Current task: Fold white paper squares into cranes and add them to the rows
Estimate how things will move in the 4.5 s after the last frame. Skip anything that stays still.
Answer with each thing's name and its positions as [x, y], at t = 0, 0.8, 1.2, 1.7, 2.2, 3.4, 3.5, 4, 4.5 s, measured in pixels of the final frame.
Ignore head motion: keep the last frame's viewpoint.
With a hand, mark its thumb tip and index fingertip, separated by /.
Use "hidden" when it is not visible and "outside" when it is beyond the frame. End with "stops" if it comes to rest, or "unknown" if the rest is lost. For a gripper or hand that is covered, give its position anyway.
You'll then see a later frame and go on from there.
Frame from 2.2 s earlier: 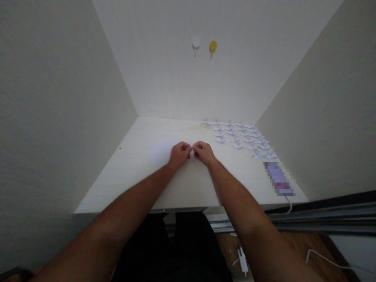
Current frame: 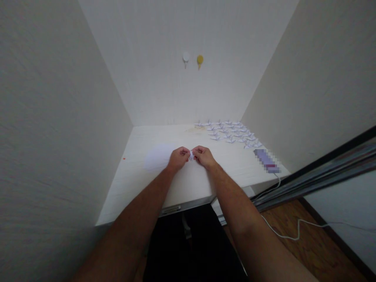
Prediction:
white paper crane: [191, 155] [191, 142] [189, 140] [189, 142] [189, 139] [190, 147] [190, 147] [188, 142] [187, 140]
left hand: [190, 154]/[189, 154] [190, 142]/[189, 142] [189, 141]/[187, 141] [189, 141]/[187, 141] [190, 140]/[188, 140] [191, 143]/[188, 144] [190, 143]/[187, 144] [187, 140]/[184, 139] [188, 141]/[184, 140]
right hand: [191, 152]/[192, 153] [192, 140]/[192, 142] stops

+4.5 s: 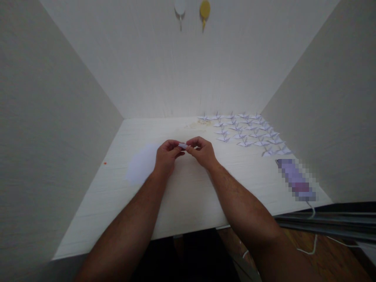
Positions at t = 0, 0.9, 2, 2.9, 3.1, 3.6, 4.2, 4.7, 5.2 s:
left hand: [183, 146]/[178, 145] [185, 150]/[183, 146] [183, 144]/[183, 149] [183, 146]/[183, 150] [182, 146]/[181, 149] [186, 145]/[187, 147] [186, 148]/[187, 149] [187, 147]/[185, 144] [185, 148]/[184, 146]

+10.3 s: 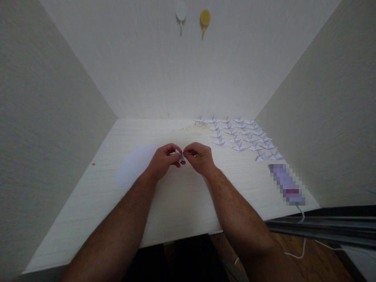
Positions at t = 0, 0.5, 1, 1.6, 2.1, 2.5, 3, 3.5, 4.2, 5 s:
left hand: [183, 156]/[181, 153] [183, 154]/[180, 152] [183, 152]/[182, 150] [184, 153]/[182, 151] [183, 152]/[183, 150] [183, 153]/[182, 151] [183, 152]/[183, 152] [183, 151]/[181, 153] [181, 148]/[180, 151] [186, 155]/[182, 152]

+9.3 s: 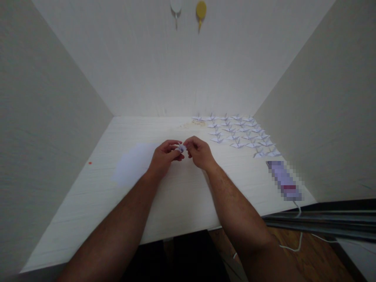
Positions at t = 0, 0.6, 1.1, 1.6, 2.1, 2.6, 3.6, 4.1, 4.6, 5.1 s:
left hand: [183, 151]/[181, 144] [183, 148]/[180, 145] [180, 147]/[175, 147] [182, 148]/[178, 150] [180, 147]/[177, 148] [181, 147]/[177, 147] [179, 147]/[174, 151] [174, 147]/[171, 149] [173, 146]/[172, 148] [169, 143]/[169, 144]
right hand: [187, 144]/[185, 146] [182, 148]/[181, 149] [183, 147]/[183, 148] [183, 149]/[183, 149] [184, 147]/[186, 148] [185, 146]/[188, 147] [181, 149]/[183, 153] [181, 149]/[184, 153] [182, 151]/[184, 154] [182, 153]/[182, 152]

